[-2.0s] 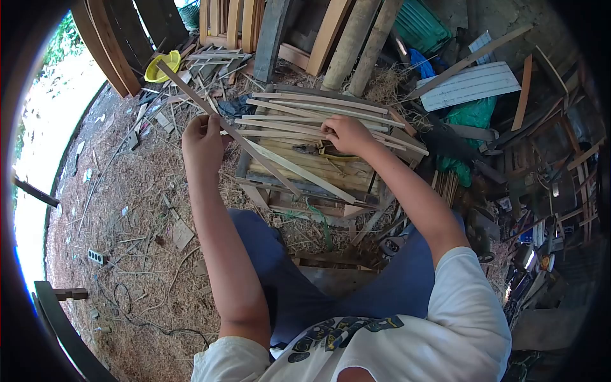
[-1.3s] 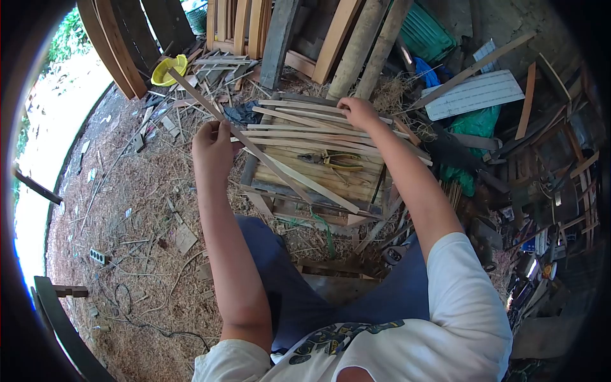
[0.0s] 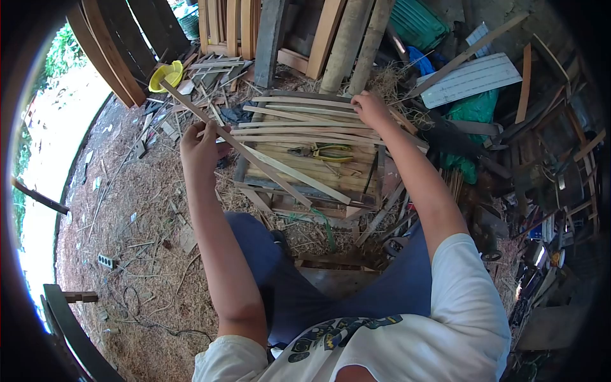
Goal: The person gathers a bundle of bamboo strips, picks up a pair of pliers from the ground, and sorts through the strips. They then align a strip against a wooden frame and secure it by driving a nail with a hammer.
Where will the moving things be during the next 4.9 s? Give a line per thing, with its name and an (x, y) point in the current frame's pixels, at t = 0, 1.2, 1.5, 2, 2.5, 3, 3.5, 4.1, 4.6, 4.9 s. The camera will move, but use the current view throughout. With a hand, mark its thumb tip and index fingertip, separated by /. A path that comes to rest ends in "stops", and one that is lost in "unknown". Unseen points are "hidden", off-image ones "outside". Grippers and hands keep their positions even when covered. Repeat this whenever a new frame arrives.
long flat brownish bamboo strip: (235, 143) (189, 158) (196, 156) (217, 154) (235, 147) (234, 144) (226, 146) (218, 146) stops
pale whitish bamboo strip: (296, 175) (278, 163) (283, 174) stops
tan bamboo strip: hidden (271, 164) (279, 184) stops
left hand: (210, 119)/(213, 121) (157, 133)/(167, 135) (161, 135)/(172, 131) (185, 131)/(195, 125) (208, 132)/(217, 123) (204, 130)/(213, 121) (193, 132)/(202, 123) (187, 132)/(195, 124) stops
right hand: (356, 107)/(355, 103) (319, 185)/(320, 180) (342, 158)/(344, 148) (329, 171)/(327, 163) (340, 132)/(339, 128) (315, 118)/(321, 117) (312, 131)/(316, 120) (313, 127)/(313, 123) (310, 130)/(311, 127) (301, 110)/(303, 108)

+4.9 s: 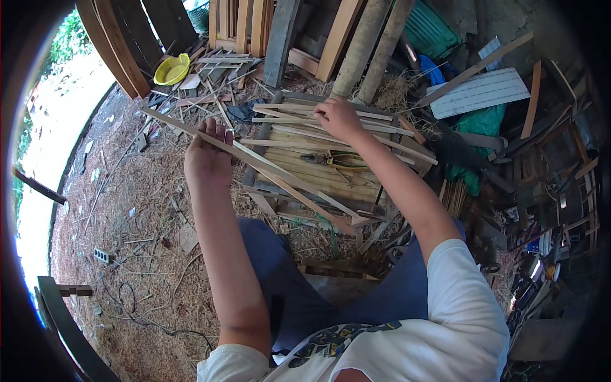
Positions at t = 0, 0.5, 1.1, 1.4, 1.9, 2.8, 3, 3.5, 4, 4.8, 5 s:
long flat brownish bamboo strip: (229, 150) (226, 150) (228, 148) (227, 146) (225, 146) (188, 157) (188, 157) (192, 153) (199, 151) stops
pinkish bamboo strip: (329, 124) (321, 125) (315, 73) (343, 34) (374, 58) (286, 171) (284, 177) (288, 179) stops
left hand: (194, 135)/(205, 123) (186, 138)/(197, 125) (183, 138)/(194, 126) (185, 137)/(195, 126) (187, 135)/(196, 124) (161, 149)/(164, 148) (161, 149)/(165, 148) (165, 147)/(172, 144) (173, 142)/(182, 139) stops
right hand: (316, 115)/(318, 113) (294, 122)/(295, 117) (303, 58)/(294, 59) (345, 21)/(333, 19) (391, 29)/(380, 23) (263, 167)/(262, 155) (262, 174)/(263, 165) (284, 174)/(287, 165) (325, 151)/(327, 145) (328, 146)/(326, 143) (330, 129)/(330, 121)

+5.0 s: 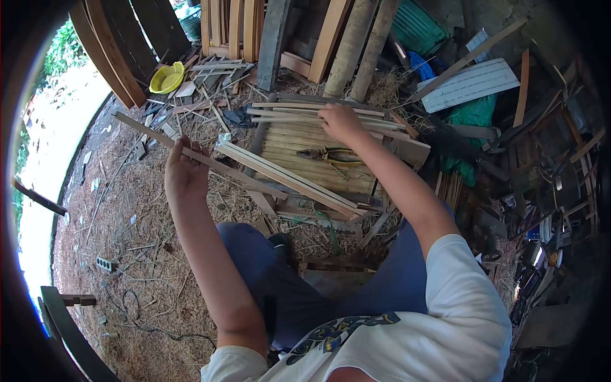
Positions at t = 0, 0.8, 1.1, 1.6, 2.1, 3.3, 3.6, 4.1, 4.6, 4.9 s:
long flat brownish bamboo strip: (200, 158) (211, 151) (213, 150) (234, 140) (302, 115) stops
pale whitish bamboo strip: (292, 176) (292, 176) (292, 176) (292, 176) (292, 176) (310, 182) (307, 180) (296, 184) (291, 178) (279, 178)
tan bamboo strip: (287, 182) (287, 182) (287, 182) (287, 182) (287, 182) (286, 177) (285, 174) (282, 182) (282, 178) (274, 179)
pinkish bamboo strip: (290, 180) (290, 180) (290, 180) (290, 180) (290, 180) (286, 173) (284, 171) (278, 178) (278, 174) (268, 175)
left hand: (176, 141)/(184, 138) (183, 137)/(192, 132) (185, 136)/(192, 132) (208, 125)/(210, 125) (252, 123)/(251, 129) (324, 198)/(332, 184) (329, 187)/(330, 177) (337, 181)/(325, 166) (332, 174)/(315, 161) (326, 169)/(304, 158)
right hand: (324, 126)/(323, 119) (330, 129)/(328, 114) (329, 115)/(329, 99) (317, 114)/(322, 97) (344, 135)/(341, 128) (383, 181)/(373, 175) (390, 172)/(384, 167) (388, 173)/(383, 163) (373, 164)/(370, 155) (355, 168)/(355, 149)

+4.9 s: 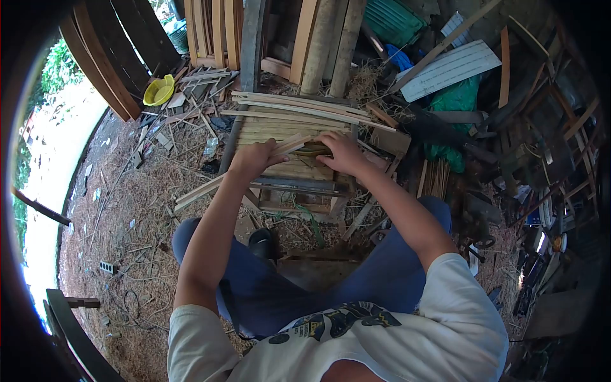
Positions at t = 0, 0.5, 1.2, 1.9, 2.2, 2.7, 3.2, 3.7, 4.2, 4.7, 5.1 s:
pale whitish bamboo strip: (243, 169) (243, 163) (262, 155) (304, 137) (326, 134) (307, 148) (261, 159) stops
tan bamboo strip: (245, 173) (245, 167) (258, 164) (273, 161) (280, 159) (295, 156) (264, 169) stops
pinkish bamboo strip: (244, 171) (245, 165) (265, 160) (332, 139) (360, 139) (349, 144) (299, 170) (293, 186) (303, 188) (290, 182) (297, 187)
hammer with wooden handle: hidden hidden (390, 216) (387, 218) (389, 219) (418, 224) (454, 217) (382, 218) (390, 222) (383, 211) (376, 193)
left hand: (287, 158)/(269, 151) (281, 137)/(269, 138) (312, 146)/(300, 141) (392, 131)/(379, 129) (416, 140)/(406, 137) (419, 144)/(412, 140) (372, 181)/(368, 174) (346, 187)/(342, 180) (355, 192)/(355, 185) (342, 181)/(338, 172) (338, 182)/(341, 175)
right hand: (318, 156)/(318, 139) (316, 153)/(321, 136) (419, 130)/(425, 123) (376, 221)/(383, 226) (382, 216)/(383, 219) (416, 218)/(415, 223) (449, 215)/(440, 215) (380, 229)/(373, 227) (389, 229)/(381, 227) (375, 217)/(372, 218) (364, 182)/(366, 188)

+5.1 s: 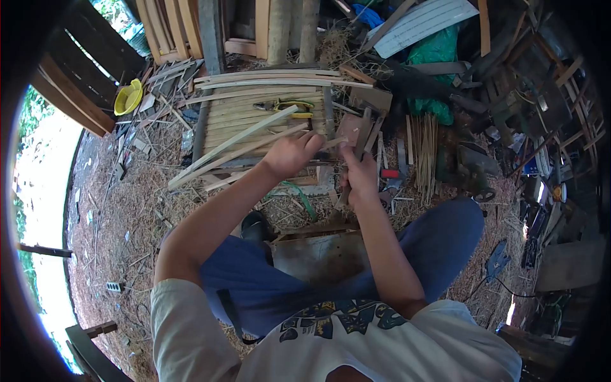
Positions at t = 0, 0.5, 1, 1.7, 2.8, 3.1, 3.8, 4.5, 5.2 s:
pale whitish bamboo strip: (232, 140) (231, 143) (240, 122) (263, 103) stops
tan bamboo strip: (239, 152) (239, 152) (238, 128) (266, 110) stops
pinkish bamboo strip: (275, 163) (294, 177) (298, 168) (299, 160) (272, 152) (279, 150) (281, 149) (278, 150) (276, 150)
hammer with wooden handle: (357, 155) (376, 161) (388, 159) (379, 164) (368, 162) (375, 174) (372, 181) (377, 181) (372, 179)
left hand: (315, 150)/(317, 142) (274, 133)/(267, 116) (246, 128)/(246, 117) (282, 107)/(279, 94) (306, 151)/(307, 142) (329, 133)/(329, 118) (324, 117)/(317, 93) (322, 121)/(319, 95) unknown
right hand: (343, 146)/(347, 151) (362, 150)/(371, 153) (376, 149)/(379, 152) (370, 153)/(370, 157) (365, 155)/(362, 160) (376, 173)/(366, 176) (373, 190)/(368, 178) (375, 189)/(372, 178) (369, 189)/(369, 177)

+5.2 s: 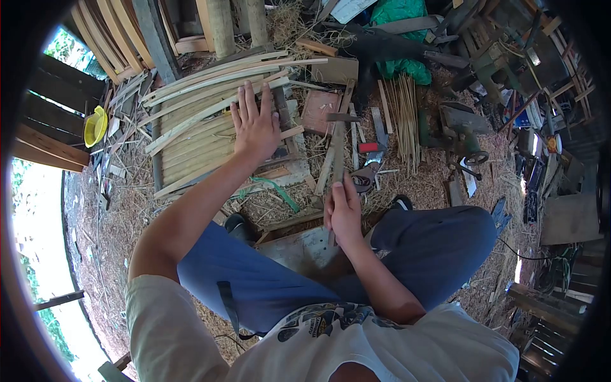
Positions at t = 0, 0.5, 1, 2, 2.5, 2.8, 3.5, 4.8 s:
hammer with wooden handle: (338, 170) (328, 164) (325, 163) (329, 167) (327, 158) (320, 159) (320, 156) (330, 156)
right hand: (335, 183)/(337, 167) (331, 189)/(336, 160) (329, 192)/(334, 161) (334, 193)/(338, 164) (331, 189)/(339, 155) (326, 189)/(330, 155) (328, 187)/(331, 152) (336, 186)/(340, 152)

